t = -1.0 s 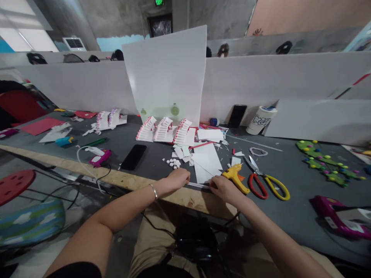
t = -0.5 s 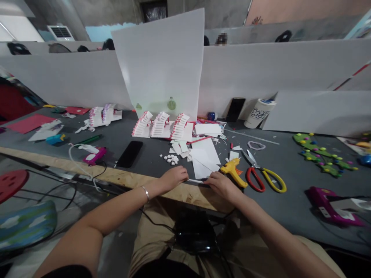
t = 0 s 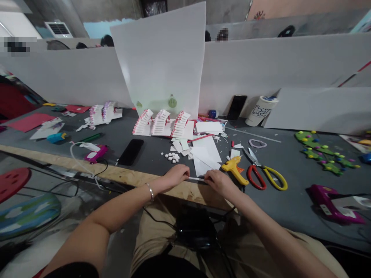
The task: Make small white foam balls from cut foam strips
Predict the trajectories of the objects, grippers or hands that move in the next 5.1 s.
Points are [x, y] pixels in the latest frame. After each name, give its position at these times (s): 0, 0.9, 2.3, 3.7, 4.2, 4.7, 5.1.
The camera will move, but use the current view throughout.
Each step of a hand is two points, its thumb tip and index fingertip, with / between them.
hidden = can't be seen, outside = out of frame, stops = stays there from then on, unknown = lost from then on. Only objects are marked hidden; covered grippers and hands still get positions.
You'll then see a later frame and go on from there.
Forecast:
white foam strip: [197, 178] [205, 175] [222, 169] [219, 169] [220, 172] [215, 170] [213, 174]
left hand: [188, 177]/[188, 179] [195, 173]/[197, 179] [207, 174]/[204, 172] [205, 189]/[205, 193] [206, 182]/[203, 181] [207, 174]/[208, 182] [210, 177]/[212, 183]
right hand: [207, 179]/[205, 182] [217, 166]/[213, 162] [214, 170]/[213, 170] [207, 183]/[207, 179] [206, 180]/[205, 178] [210, 173]/[206, 173] [214, 173]/[210, 175]

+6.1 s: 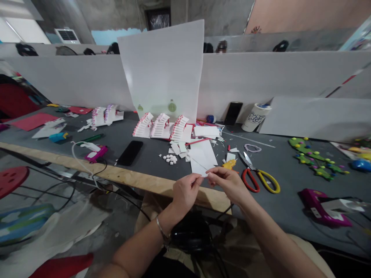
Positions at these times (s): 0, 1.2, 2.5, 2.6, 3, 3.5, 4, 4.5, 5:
white foam strip: [205, 175] [208, 179] [214, 178] [213, 180] [213, 189] [208, 178] [210, 170] [205, 175] [202, 178]
left hand: [202, 178]/[203, 181] [205, 179]/[205, 181] [212, 181]/[213, 179] [212, 182]/[213, 181] [214, 190]/[213, 187] [210, 180]/[206, 182] [209, 172]/[209, 170] [204, 178]/[202, 178] [202, 179]/[203, 177]
right hand: [208, 174]/[206, 175] [212, 178]/[209, 178] [213, 178]/[213, 182] [214, 179]/[213, 184] [213, 190]/[214, 193] [210, 180]/[209, 180] [214, 170]/[212, 172] [207, 174]/[205, 178] [203, 177]/[202, 181]

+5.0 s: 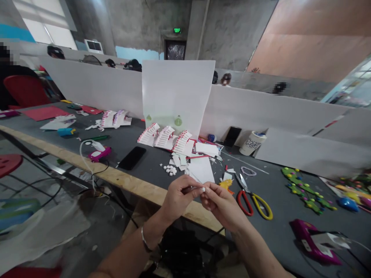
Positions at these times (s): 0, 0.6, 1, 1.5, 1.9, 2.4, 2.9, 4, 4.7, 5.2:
white foam strip: [203, 190] [205, 189] [207, 188] [205, 197] [199, 187] [202, 190] [202, 180] [205, 187] [205, 195] [201, 188]
left hand: [204, 191]/[204, 190] [205, 191]/[202, 189] [204, 191]/[204, 192] [207, 199]/[207, 193] [201, 187]/[201, 187] [203, 193]/[204, 193] [201, 179]/[199, 184] [201, 189]/[202, 191] [204, 195]/[208, 192] [201, 189]/[201, 190]
right hand: [204, 189]/[203, 194] [206, 192]/[206, 192] [208, 190]/[210, 192] [204, 197]/[205, 202] [201, 189]/[199, 191] [202, 189]/[202, 195] [203, 182]/[203, 178] [205, 187]/[206, 186] [204, 194]/[204, 199] [203, 191]/[203, 190]

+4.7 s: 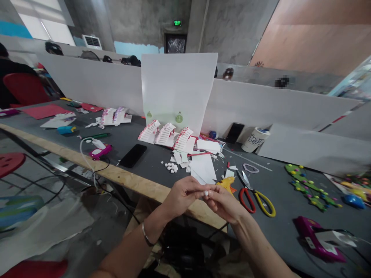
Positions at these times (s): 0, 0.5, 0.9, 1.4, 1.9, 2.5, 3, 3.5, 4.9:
white foam strip: [206, 193] [203, 185] [205, 185] [207, 189] [206, 190] [207, 185] [208, 190] [208, 190] [213, 190]
left hand: [205, 193]/[210, 190] [202, 186]/[203, 187] [204, 188]/[204, 188] [207, 191]/[205, 193] [209, 191]/[209, 188] [212, 185]/[207, 189] [211, 192]/[206, 192] [209, 189]/[205, 190] [211, 191]/[213, 191]
right hand: [205, 192]/[205, 197] [204, 189]/[205, 187] [208, 187]/[209, 188] [207, 189]/[208, 191] [208, 189]/[213, 189] [207, 185]/[205, 182] [206, 192]/[204, 194] [209, 189]/[206, 189] [216, 190]/[215, 190]

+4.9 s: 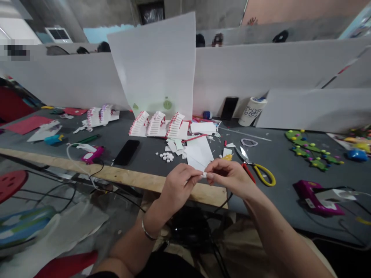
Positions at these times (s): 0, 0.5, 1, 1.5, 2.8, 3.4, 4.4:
white foam strip: [204, 175] [205, 175] [202, 173] [202, 170] [193, 172] [201, 178] [199, 180]
left hand: [202, 177]/[204, 176] [203, 175]/[206, 172] [203, 173]/[198, 173] [203, 171]/[198, 171] [193, 174]/[193, 171] [198, 184]/[198, 185] [200, 180]/[198, 182]
right hand: [206, 175]/[207, 175] [205, 173]/[210, 170] [204, 176]/[199, 171] [203, 170]/[202, 171] [199, 175]/[199, 170] [201, 180]/[206, 180] [198, 180]/[198, 182]

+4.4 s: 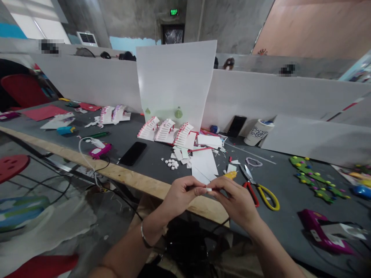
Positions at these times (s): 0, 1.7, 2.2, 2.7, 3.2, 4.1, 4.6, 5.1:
white foam strip: [209, 190] [199, 178] [207, 187] [208, 191] [211, 201] [216, 192] [215, 191] [211, 197]
left hand: [210, 190]/[207, 192] [201, 179]/[200, 180] [205, 187]/[207, 186] [208, 191]/[203, 191] [210, 202]/[215, 194] [217, 191]/[214, 189] [216, 190]/[211, 192] [213, 197]/[211, 194]
right hand: [208, 190]/[207, 192] [217, 205]/[218, 203] [208, 191]/[207, 187] [210, 196]/[209, 193] [213, 205]/[212, 202] [219, 192]/[216, 193] [217, 193]/[214, 194] [210, 195]/[208, 195]

